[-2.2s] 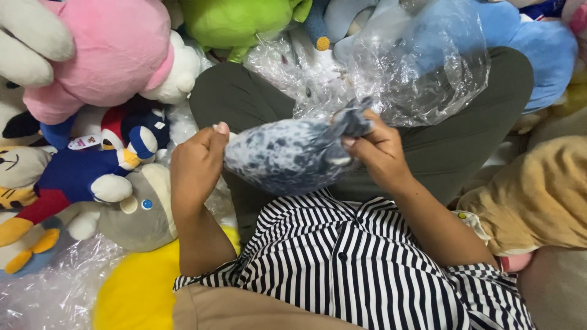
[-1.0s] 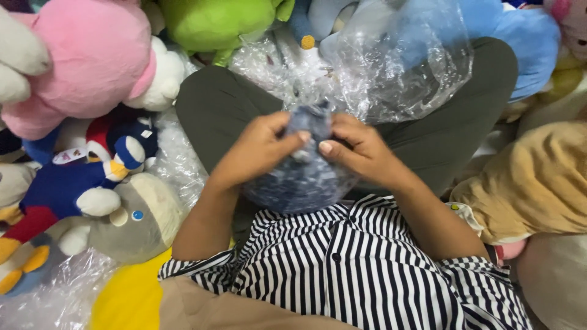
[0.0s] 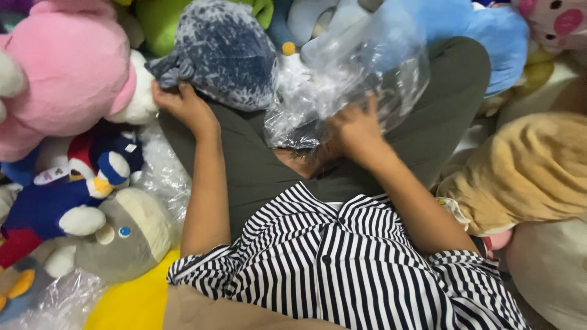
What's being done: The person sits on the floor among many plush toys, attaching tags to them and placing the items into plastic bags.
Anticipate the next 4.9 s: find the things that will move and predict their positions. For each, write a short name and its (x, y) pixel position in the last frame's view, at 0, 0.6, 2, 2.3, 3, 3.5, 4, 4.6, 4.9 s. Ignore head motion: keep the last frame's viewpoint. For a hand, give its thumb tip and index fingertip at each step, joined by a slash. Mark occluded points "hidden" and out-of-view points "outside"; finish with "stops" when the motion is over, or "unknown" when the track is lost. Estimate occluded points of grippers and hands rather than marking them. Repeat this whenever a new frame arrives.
clear plastic bag of tags: (362, 73) (341, 81) (334, 76) (336, 88) (334, 89) (337, 91) (336, 100) (342, 95) (360, 66)
white oval tag with pink print: hidden hidden hidden (324, 86) (319, 94) (328, 90) (324, 107) (307, 107) (281, 106)
left hand: (184, 85)/(153, 80) (290, 95)/(293, 71) (283, 100)/(291, 68) (287, 97)/(294, 70) (303, 99)/(304, 85) (307, 94)/(301, 94) (313, 101)/(315, 96) (299, 102)/(298, 110) (272, 105)/(274, 101)
right hand: (332, 132)/(327, 123) (355, 86)/(342, 83) (342, 68)/(343, 76) (325, 87)/(330, 85) (323, 96)/(324, 93) (325, 87)/(330, 90) (328, 105)/(326, 104) (328, 130)/(321, 115) (357, 88)/(350, 68)

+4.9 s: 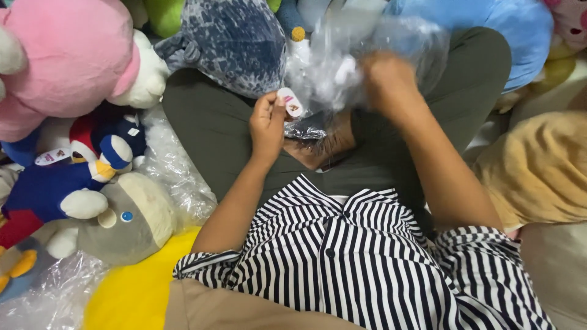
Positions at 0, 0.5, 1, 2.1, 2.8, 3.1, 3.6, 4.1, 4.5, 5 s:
white oval tag with pink print: (290, 102) (301, 107) (302, 109) (315, 119) (325, 134) stops
left hand: (281, 101)/(283, 97) (293, 105)/(296, 95) (296, 108)/(299, 98) (312, 119)/(314, 107) (322, 130)/(323, 126) (321, 132)/(323, 127) (323, 134)/(322, 130) (323, 134)/(322, 136) (322, 133)/(319, 139) (322, 130)/(321, 130)
right hand: (370, 85)/(363, 64) (345, 135)/(348, 139) (350, 139)/(353, 140) (370, 117)/(368, 111) (333, 123)/(333, 121) (332, 124)/(332, 123) (331, 125)/(331, 124) (330, 127)/(330, 126) stops

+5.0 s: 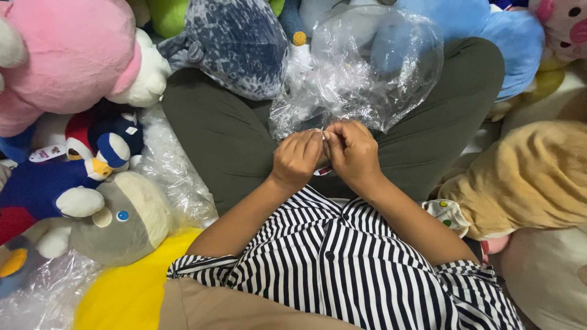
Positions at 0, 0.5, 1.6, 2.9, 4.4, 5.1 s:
right hand: (327, 130)/(328, 134) (326, 131)/(324, 131) (329, 132)/(333, 135) (330, 129)/(328, 128) (324, 136)/(323, 132) (326, 142)/(323, 136)

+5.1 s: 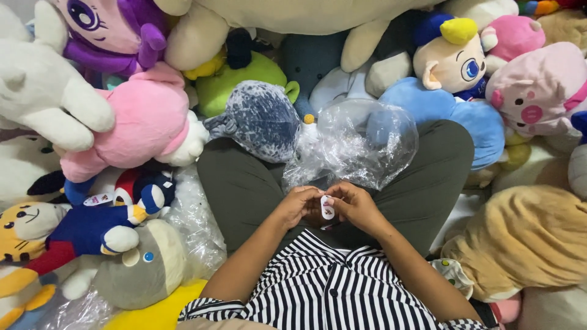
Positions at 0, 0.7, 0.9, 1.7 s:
left hand: (322, 193)/(323, 193) (319, 188)/(320, 191) (317, 184)/(317, 187) (218, 118)/(217, 118)

